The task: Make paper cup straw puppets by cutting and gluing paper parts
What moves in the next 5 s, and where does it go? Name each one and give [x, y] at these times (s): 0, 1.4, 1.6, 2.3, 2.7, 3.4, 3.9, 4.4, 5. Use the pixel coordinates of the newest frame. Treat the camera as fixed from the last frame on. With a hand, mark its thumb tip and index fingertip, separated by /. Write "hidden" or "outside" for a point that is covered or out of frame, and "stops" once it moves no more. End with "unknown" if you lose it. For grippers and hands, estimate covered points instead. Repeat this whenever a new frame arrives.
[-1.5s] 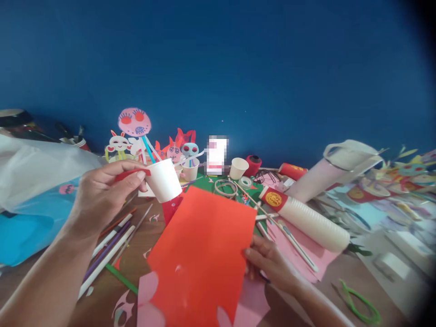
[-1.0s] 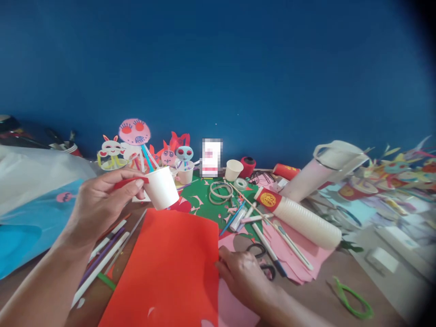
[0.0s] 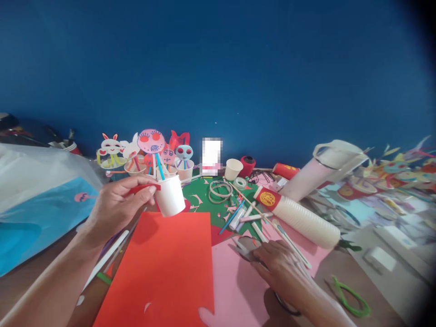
black-handled scissors: [262, 271] [270, 258] stops
white glue stick: [237, 219] [237, 219] [237, 219] [237, 219] [237, 219] [231, 214] [213, 204] [212, 204] [206, 198]
clear glue stick cap: hidden hidden hidden hidden hidden hidden [222, 201] [222, 201] [229, 213]
small red paper cutout: [144, 188] [158, 197] [157, 196] [152, 192] [98, 170] [195, 195] [206, 217] [202, 215] [202, 208]
blue pen: [231, 219] [231, 219] [231, 219] [231, 219] [230, 218] [226, 210] hidden hidden [221, 210]
left hand: [154, 190]/[155, 186] [168, 196]/[168, 198] [168, 196]/[170, 200] [160, 193]/[162, 193] [115, 172]/[117, 166] [201, 195]/[204, 198] [210, 217]/[213, 222] [210, 218]/[213, 222] [207, 209]/[212, 213]
right hand: [255, 259]/[258, 261] [245, 215]/[245, 214] [245, 214]/[245, 213] [246, 206]/[243, 208] [248, 211]/[241, 208] [246, 209]/[242, 207] [219, 200]/[215, 199] [223, 203]/[217, 198] [230, 216]/[232, 215]

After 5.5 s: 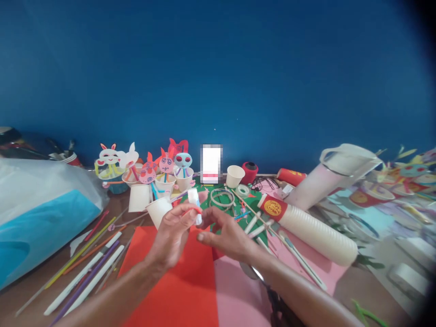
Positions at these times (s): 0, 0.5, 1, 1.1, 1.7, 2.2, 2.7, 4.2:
white glue stick: [195, 205] [198, 207] [195, 207] [197, 207] [196, 206] [197, 208] [198, 208] [219, 214]
small red paper cutout: [193, 211] [203, 218] [197, 213] [198, 215] [200, 215] stops
left hand: [197, 211]/[200, 214] [206, 219]/[212, 221] [200, 214]/[206, 216] [200, 214]/[206, 215] [201, 214]/[209, 214] [201, 214]/[208, 214] [201, 213]/[207, 214] [198, 212]/[202, 221]
right hand: [199, 235]/[200, 221] [202, 221]/[207, 222] [204, 224]/[201, 222] [204, 224]/[204, 222] [213, 213]/[208, 231] [215, 209]/[209, 234] [216, 207]/[207, 232] [222, 221]/[219, 208]

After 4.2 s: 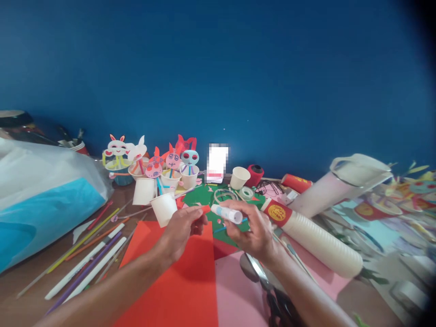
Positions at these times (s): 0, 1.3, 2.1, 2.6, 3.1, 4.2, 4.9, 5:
white glue stick: [227, 213] [222, 216] [223, 215] [221, 218] [221, 216] [223, 214] [240, 188] [238, 185]
left hand: [203, 210]/[207, 220] [203, 209]/[209, 222] [207, 213]/[211, 228] [209, 213]/[210, 226] [208, 212]/[210, 224] [208, 212]/[212, 220] [205, 208]/[207, 211] [206, 208]/[210, 209]
right hand: [229, 221]/[227, 208] [224, 224]/[219, 211] [226, 223]/[220, 209] [224, 226]/[218, 210] [224, 224]/[218, 210] [225, 220]/[219, 208] [252, 188]/[251, 187] [247, 190]/[247, 190]

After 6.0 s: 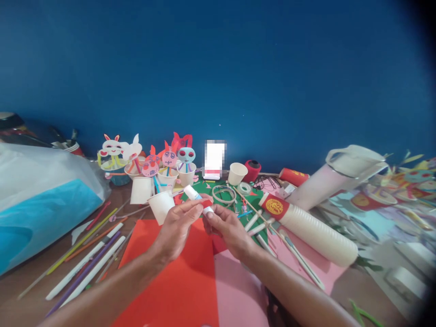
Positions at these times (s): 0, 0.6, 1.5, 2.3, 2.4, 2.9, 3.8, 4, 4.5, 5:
white glue stick: [198, 200] [198, 200] [198, 200] [197, 199] [198, 200] [197, 199] [198, 197] [205, 202] [216, 219] [217, 224]
clear glue stick cap: hidden hidden hidden hidden hidden hidden hidden [232, 224] [230, 215] [226, 222]
small red paper cutout: [206, 203] [206, 204] [206, 204] [207, 204] [206, 204] [206, 204] [209, 209] [215, 217] [217, 235] [215, 241]
left hand: [201, 205]/[211, 199] [201, 206]/[210, 199] [202, 207]/[210, 200] [202, 207]/[211, 198] [201, 206]/[210, 198] [201, 207]/[212, 199] [205, 210]/[215, 211] [210, 216]/[221, 217] [217, 233]/[226, 240] [216, 239]/[223, 248]
right hand: [210, 212]/[206, 219] [211, 211]/[202, 218] [210, 211]/[202, 219] [211, 210]/[202, 223] [208, 214]/[203, 221] [212, 210]/[202, 225] [243, 212]/[241, 215] [234, 228]/[229, 219] [233, 217]/[228, 210] [228, 226]/[222, 217]

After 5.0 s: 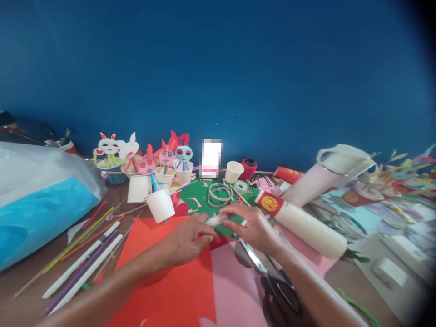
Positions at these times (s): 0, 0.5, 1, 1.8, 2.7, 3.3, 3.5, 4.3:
white glue stick: [214, 221] [215, 225] [254, 193] [252, 194] [252, 195] [252, 195] [252, 195] hidden
small red paper cutout: [212, 237] [214, 239] [209, 215] [209, 216] [207, 218] [201, 224] [202, 222] [212, 203]
left hand: [213, 235]/[220, 243] [215, 237]/[220, 249] [206, 214]/[214, 214] [206, 217]/[213, 214] [207, 218]/[212, 204] [204, 232]/[214, 202] [202, 232]/[212, 201] [149, 190]/[148, 193]
right hand: [225, 222]/[218, 213] [222, 223]/[216, 218] [258, 191]/[254, 181] [259, 189]/[260, 184] [241, 195]/[235, 195] [211, 226]/[211, 231] [210, 228]/[210, 233] [216, 202]/[219, 206]

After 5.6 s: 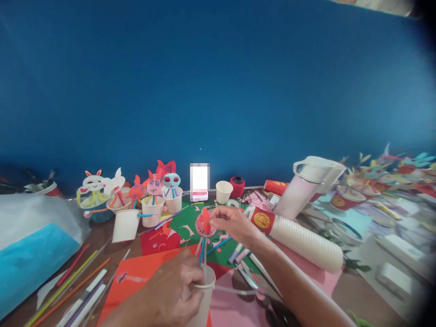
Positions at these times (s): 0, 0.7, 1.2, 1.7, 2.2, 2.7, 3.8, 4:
paper cup puppet with round pink face: [204, 277] [193, 288] [193, 289] [197, 289] [196, 292] [196, 295] [191, 288] [190, 291]
small red paper cutout: [206, 219] [198, 229] [209, 207] [203, 214] [202, 216] [201, 216] [196, 215] [194, 217]
left hand: [197, 290]/[202, 305] [198, 227]/[205, 223] [199, 230]/[208, 230] [203, 233]/[210, 229] [203, 232]/[206, 231] [203, 232]/[205, 233] [200, 229]/[199, 233] [197, 228]/[194, 234]
right hand: [211, 222]/[211, 225] [205, 230]/[204, 234] [214, 210]/[212, 214] [209, 217]/[210, 220] [208, 220]/[209, 225] [207, 221]/[208, 224] [203, 225]/[202, 231] [201, 226]/[202, 232]

